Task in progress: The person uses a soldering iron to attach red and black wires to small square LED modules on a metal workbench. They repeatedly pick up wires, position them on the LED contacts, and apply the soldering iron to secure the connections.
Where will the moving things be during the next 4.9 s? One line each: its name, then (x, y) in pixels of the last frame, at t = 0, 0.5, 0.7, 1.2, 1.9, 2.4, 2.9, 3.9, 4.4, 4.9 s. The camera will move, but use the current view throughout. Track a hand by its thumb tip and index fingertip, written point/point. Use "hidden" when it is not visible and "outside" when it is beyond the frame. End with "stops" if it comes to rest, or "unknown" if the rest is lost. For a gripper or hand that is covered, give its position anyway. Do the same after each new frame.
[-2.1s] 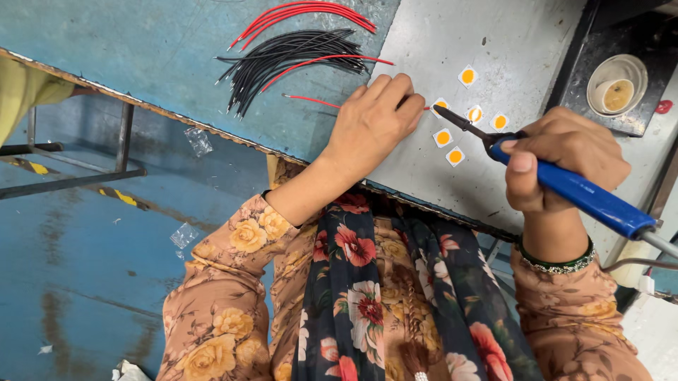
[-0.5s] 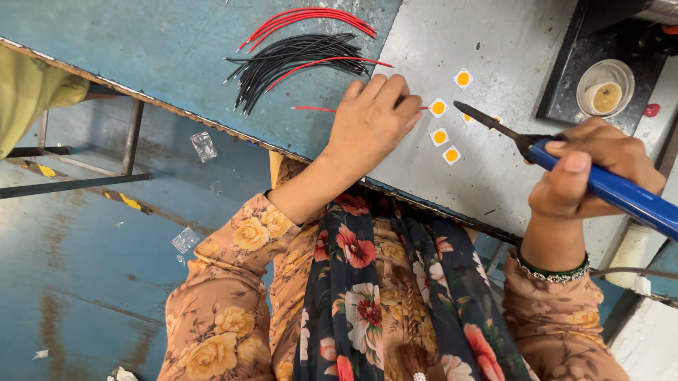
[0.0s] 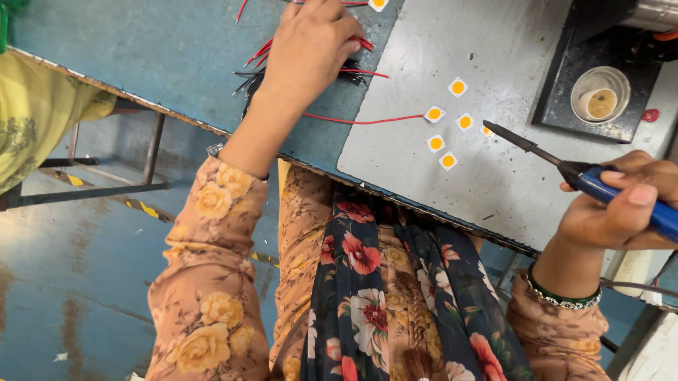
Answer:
blue soldering iron: (599, 184) (598, 191) (592, 196) (560, 203) (528, 197) (511, 194) (531, 192) (601, 200) (612, 209) (609, 213)
red wire: (352, 71) (414, 92) (342, 141) (345, 129) (350, 123) (349, 124) (350, 121) (373, 120) stops
left hand: (355, 48)/(355, 36) (396, 101)/(393, 91) (413, 158)/(413, 149) (413, 141)/(415, 133) stops
right hand: (643, 182)/(627, 185) (640, 190)/(632, 188) (635, 194)/(622, 195) (564, 194)/(565, 188) (506, 173)/(515, 175) (485, 167)/(494, 174) (510, 166)/(518, 167) (657, 210)/(624, 211) (663, 219)/(633, 220) (659, 220)/(632, 222)

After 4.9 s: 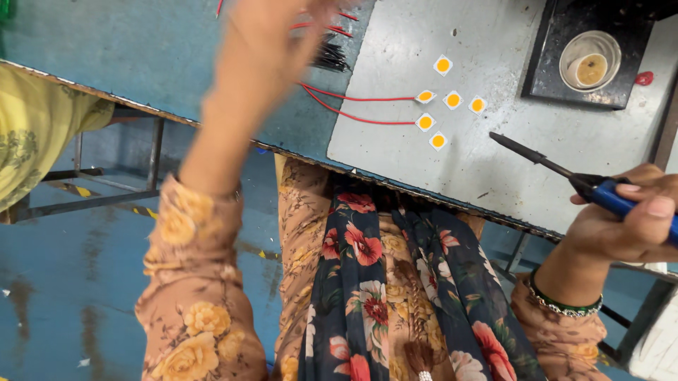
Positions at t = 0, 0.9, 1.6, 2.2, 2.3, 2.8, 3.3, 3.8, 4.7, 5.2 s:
blue soldering iron: (606, 194) (591, 192) (597, 196) (590, 195) (589, 196) (550, 202) (534, 201) (524, 203) (505, 206) (514, 206)
red wire: (323, 26) (382, 148) (393, 131) (356, 117) (372, 138) (363, 156) stops
left hand: (332, 59)/(342, 45) (420, 163)/(424, 150) (426, 148)/(430, 129) (396, 131)/(395, 121) (395, 144)/(396, 137) (407, 159)/(408, 151) (407, 160)/(403, 154) stops
right hand: (658, 198)/(631, 201) (639, 193)/(619, 195) (650, 202)/(621, 202) (641, 202)/(615, 202) (644, 202)/(615, 201) (578, 201)/(582, 199) (548, 195)/(556, 192) (513, 189)/(521, 188) (482, 183)/(490, 187) (491, 184)/(498, 186)

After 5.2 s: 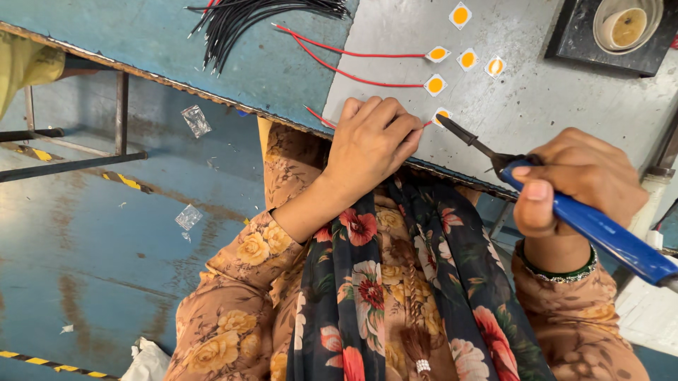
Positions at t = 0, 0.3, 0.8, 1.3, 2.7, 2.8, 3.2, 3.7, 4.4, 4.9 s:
blue soldering iron: (551, 196) (542, 195) (529, 196) (528, 196) (566, 183) (594, 182) (604, 183) (625, 181) (632, 174) (651, 171)
square LED module: (435, 85) (435, 85) (435, 85) (435, 85) (435, 85) (435, 85) (435, 85) (435, 85) (433, 63) hidden
square LED module: (442, 116) (442, 116) (442, 116) (442, 116) (442, 116) (442, 116) (442, 116) (428, 103) (430, 71) hidden
red wire: (350, 53) (350, 53) (350, 53) (350, 53) (350, 53) (350, 53) (350, 53) (350, 53) (308, 49) hidden
red wire: (346, 75) (346, 75) (346, 75) (346, 75) (346, 75) (346, 75) (346, 75) (346, 75) (298, 49) hidden
red wire: (367, 132) (367, 132) (365, 133) (365, 133) (366, 133) (365, 133) (365, 132) (351, 99) (306, 50) hidden
left hand: (419, 131)/(413, 128) (420, 132)/(413, 129) (418, 131)/(412, 129) (418, 131)/(411, 129) (417, 130)/(409, 128) (418, 129)/(408, 127) (418, 130)/(408, 129) (405, 108)/(399, 101) (380, 61)/(377, 55) unknown
right hand: (527, 170)/(531, 170) (522, 170)/(528, 170) (508, 167)/(515, 173) (505, 170)/(513, 176) (592, 172)/(584, 175) (638, 179)/(612, 180) (663, 193)/(630, 190) outside/(651, 191) outside/(662, 179) outside/(666, 179)

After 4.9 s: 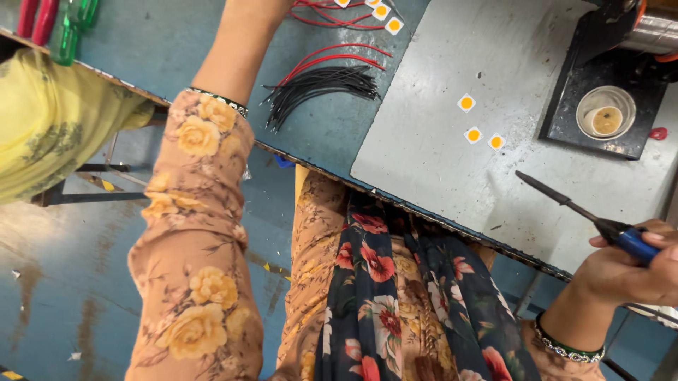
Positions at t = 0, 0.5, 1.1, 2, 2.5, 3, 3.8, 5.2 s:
blue soldering iron: (630, 240) (618, 233) (632, 245) (641, 247) (640, 250) (644, 253) (635, 254) (629, 252)
square LED module: (466, 103) (466, 103) (466, 103) (466, 103) (466, 103) (466, 103) hidden (441, 142)
bunch of red wires: (334, 52) (334, 52) (371, 60) (360, 51) (355, 47) (385, 33) (409, 82) (409, 82)
right hand: (676, 253)/(646, 249) (666, 244)/(641, 237) outside/(660, 251) outside/(662, 253) outside/(654, 251) outside/(660, 254) outside/(658, 260) (675, 267)/(646, 257)

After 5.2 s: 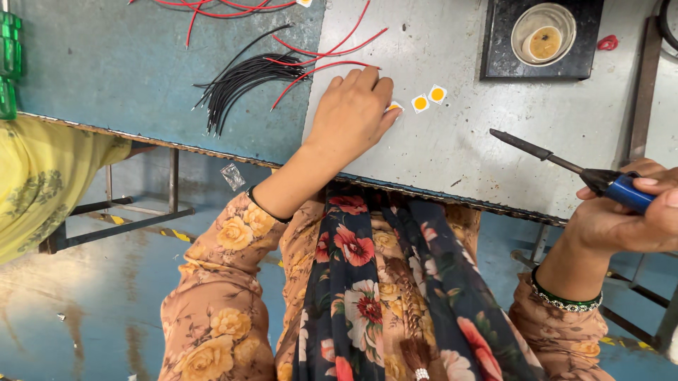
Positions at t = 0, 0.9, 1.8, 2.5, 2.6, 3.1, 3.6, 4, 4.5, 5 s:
blue soldering iron: (623, 189) (626, 192) (643, 200) (634, 205) (632, 204) (627, 211) (606, 214) (564, 211) (490, 225) (497, 221)
square LED module: (394, 108) (402, 146) stops
red wire: (321, 67) (321, 67) (321, 67) (316, 74) (316, 75) (333, 75) (335, 138) (334, 150) stops
left hand: (396, 114)/(381, 97) (406, 132)/(402, 112) (407, 150)/(392, 132) (354, 61)/(356, 53) (356, 60)/(354, 54) (364, 63)/(364, 58) (366, 140)/(369, 131) (381, 157)/(379, 152) stops
right hand: (675, 198)/(644, 191) outside/(651, 192) outside/(658, 196) outside/(651, 201) outside/(657, 199) outside/(648, 212) (673, 220)/(641, 213) (611, 210)/(602, 204) (471, 204)/(484, 200) (478, 201)/(492, 196)

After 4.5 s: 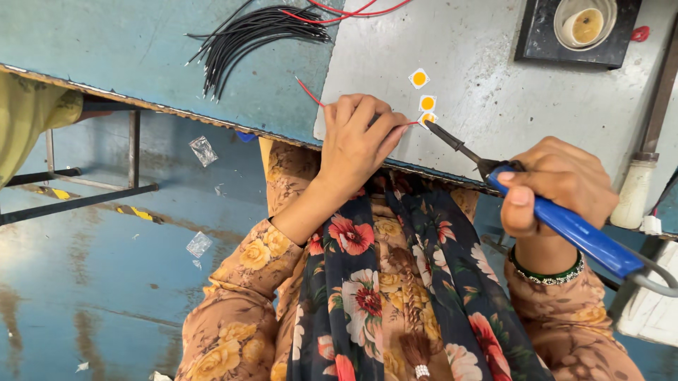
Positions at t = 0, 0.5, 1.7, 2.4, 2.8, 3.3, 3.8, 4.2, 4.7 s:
blue soldering iron: (535, 203) (541, 199) (522, 190) (515, 187) (523, 185) (545, 189) (558, 191) (560, 192) (540, 192)
red wire: (352, 119) (352, 120) (352, 123) (352, 125) (351, 125) (352, 124) (355, 125) (358, 129) (363, 135)
left hand: (403, 129)/(402, 119) (405, 130)/(402, 123) (404, 130)/(402, 122) (404, 130)/(401, 122) (403, 130)/(401, 122) (408, 127)/(403, 121) (409, 131)/(406, 124) (412, 135)/(407, 129) (414, 136)/(409, 133)
right hand: (520, 181)/(526, 177) (526, 178)/(532, 174) (502, 160)/(511, 166) (493, 157)/(504, 163) (498, 157)/(512, 163) (527, 161)/(539, 162) (545, 163)/(555, 164) (545, 165)/(553, 166) (515, 163)/(522, 166)

